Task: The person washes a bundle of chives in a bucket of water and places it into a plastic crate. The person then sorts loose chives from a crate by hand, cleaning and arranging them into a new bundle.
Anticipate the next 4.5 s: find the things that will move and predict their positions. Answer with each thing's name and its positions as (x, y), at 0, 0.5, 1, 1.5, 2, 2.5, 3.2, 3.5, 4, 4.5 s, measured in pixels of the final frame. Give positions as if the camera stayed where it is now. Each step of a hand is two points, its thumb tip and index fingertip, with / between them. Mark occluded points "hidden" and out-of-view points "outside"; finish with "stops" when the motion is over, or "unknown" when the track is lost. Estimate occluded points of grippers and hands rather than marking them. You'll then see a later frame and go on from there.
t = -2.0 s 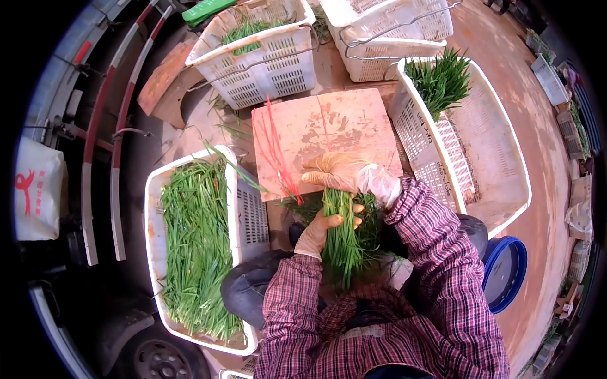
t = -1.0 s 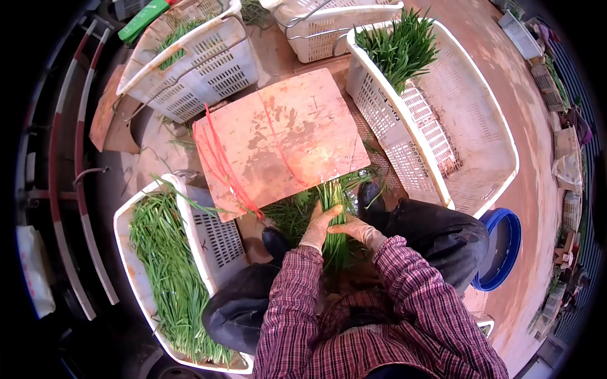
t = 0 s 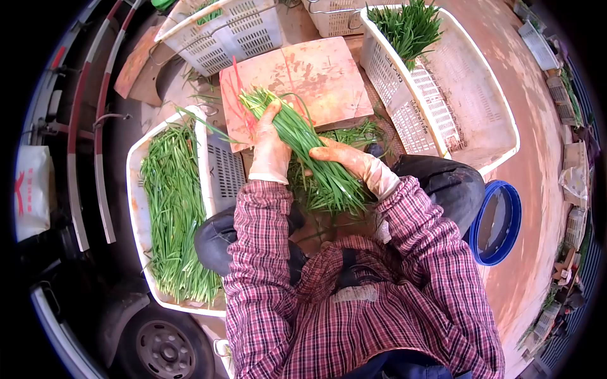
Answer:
bunch of green chives: (303, 144) (338, 143) (338, 136) (312, 134) (290, 133) (315, 145) (319, 143) (308, 141) (317, 140) (326, 141)
left hand: (276, 101)/(285, 105) (281, 119)/(309, 114) (337, 161)/(344, 160) (331, 152)/(335, 141) (308, 160)/(312, 148) (329, 177)/(335, 153) (327, 170)/(330, 153) (318, 163)/(319, 148) (322, 163)/(322, 143) (318, 166)/(316, 134)
right hand: (314, 151)/(298, 146) (335, 164)/(334, 160) (340, 162)/(344, 152) (321, 175)/(334, 141) (342, 133)/(354, 95) (335, 105)/(346, 68) (359, 88)/(361, 85) (415, 36)/(411, 44) (352, 91)/(355, 93) (353, 76)/(363, 82)

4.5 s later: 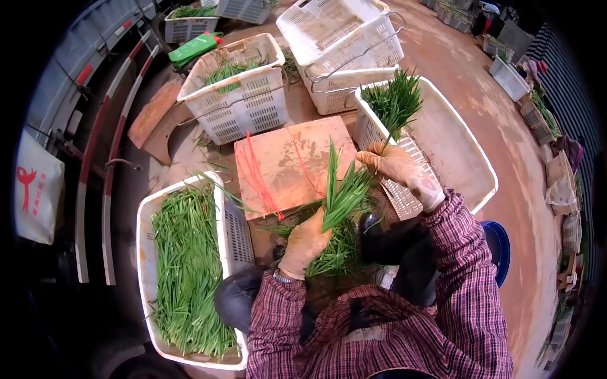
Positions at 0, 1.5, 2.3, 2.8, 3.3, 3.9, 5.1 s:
bunch of green chives: (338, 208) (314, 195) (320, 200) (326, 202) (324, 198) (309, 196) (311, 196)
left hand: (332, 229)/(329, 204) (320, 213)/(327, 200) (327, 218)/(332, 206) (334, 221)/(334, 210) (330, 219)/(331, 210) (314, 208)/(322, 203) (319, 211)/(321, 205)
right hand: (359, 156)/(364, 160) (347, 202)/(341, 196) (386, 123)/(379, 137) (361, 158)/(361, 161) (390, 126)/(386, 130) (373, 179)/(375, 171) (425, 135)/(418, 136)

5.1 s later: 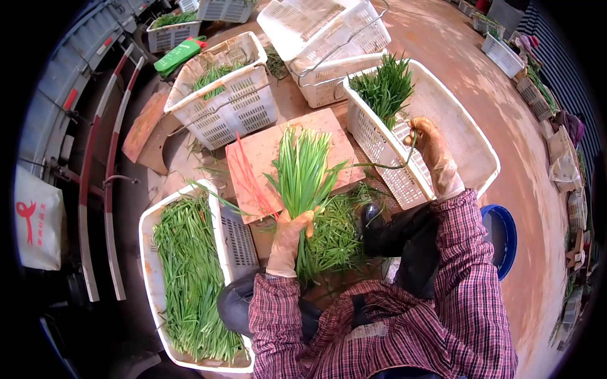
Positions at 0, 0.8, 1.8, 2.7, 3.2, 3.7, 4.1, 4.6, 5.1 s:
bunch of green chives: (302, 197) (306, 193) (297, 192) (315, 191) (330, 192) (338, 196) (309, 213) (292, 222) (289, 222)
left hand: (311, 212)/(313, 205) (316, 210)/(316, 196) (315, 205)/(310, 194) (321, 209)/(315, 197) (333, 227)/(320, 197) (270, 200)/(265, 185) (303, 212)/(314, 203) (276, 204)/(280, 183) (273, 203)/(278, 187)
right hand: (417, 122)/(410, 124) (343, 164)/(330, 170) (320, 168)/(313, 171) (341, 190)/(338, 185) (316, 196)/(312, 192) (328, 197)/(324, 199) (312, 224)/(304, 229) (291, 224)/(293, 245) (306, 165)/(300, 159)

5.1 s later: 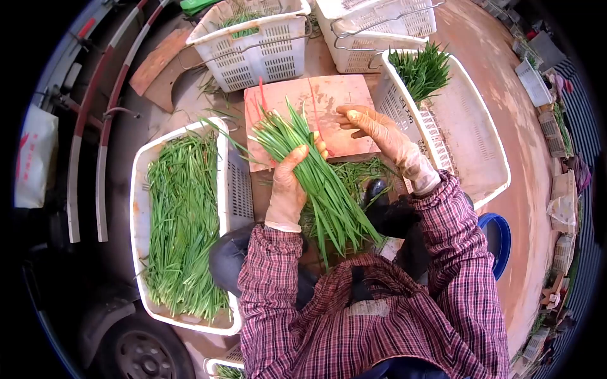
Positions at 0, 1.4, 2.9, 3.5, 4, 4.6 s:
bunch of green chives: (315, 172) (316, 172) (287, 165) (304, 167) (318, 180) (319, 177)
left hand: (304, 148)/(310, 133) (298, 146)/(314, 136) (239, 136)/(241, 131) (286, 138)/(283, 127) (319, 148)/(308, 124) (328, 152)/(321, 132)
right hand: (354, 114)/(340, 110) (321, 137)/(320, 142) (386, 213)/(384, 208) (314, 152)/(310, 138) (298, 137)/(293, 110) (315, 106)/(312, 98)

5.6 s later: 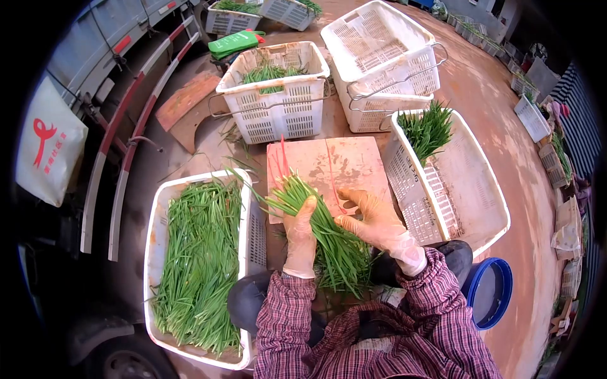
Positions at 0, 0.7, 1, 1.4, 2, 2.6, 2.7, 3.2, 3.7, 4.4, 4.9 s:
bunch of green chives: (321, 226) (346, 218) (347, 219) (346, 219) (346, 223) (344, 230) (346, 233) (350, 236) (362, 227) (358, 222) (358, 218)
left hand: (319, 201)/(306, 186) (331, 203)/(316, 184) (340, 205)/(319, 187) (334, 203)/(323, 201) (325, 200)/(320, 202) (308, 196)/(303, 190) (306, 192)/(298, 183) (302, 192)/(296, 185) (301, 190)/(298, 182) (335, 200)/(332, 197) (335, 200)/(333, 193)
right hand: (341, 218)/(342, 197) (339, 226)/(330, 211) (343, 221)/(333, 213) (339, 224)/(332, 215) (339, 229)/(333, 221) (339, 240)/(332, 229) (340, 241)/(333, 230) (345, 247)/(337, 235) (358, 229)/(348, 223) (361, 209)/(347, 210) (351, 215)/(343, 208)

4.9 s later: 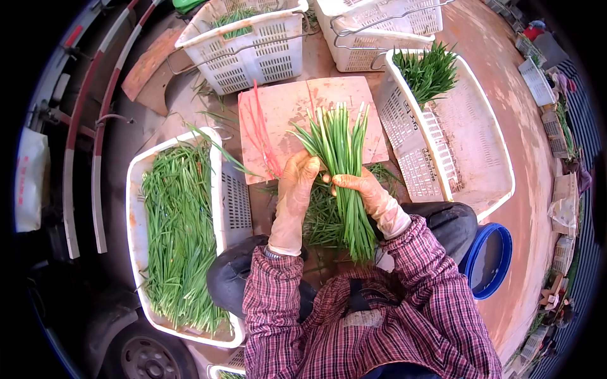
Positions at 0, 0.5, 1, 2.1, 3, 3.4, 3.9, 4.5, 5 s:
bunch of green chives: (346, 176) (338, 119) (318, 124) (324, 134) stops
left hand: (315, 162)/(314, 149) (300, 162)/(296, 148) (300, 171)/(285, 149) (179, 300)/(162, 300) (158, 306)/(161, 297) stops
right hand: (337, 177)/(327, 167) (332, 129)/(323, 100) (328, 147)/(321, 113) (321, 188)/(312, 168) (191, 304)/(187, 295) (209, 323)/(180, 305) (206, 319)/(179, 310) (206, 324)/(201, 321) (203, 315)/(176, 306)

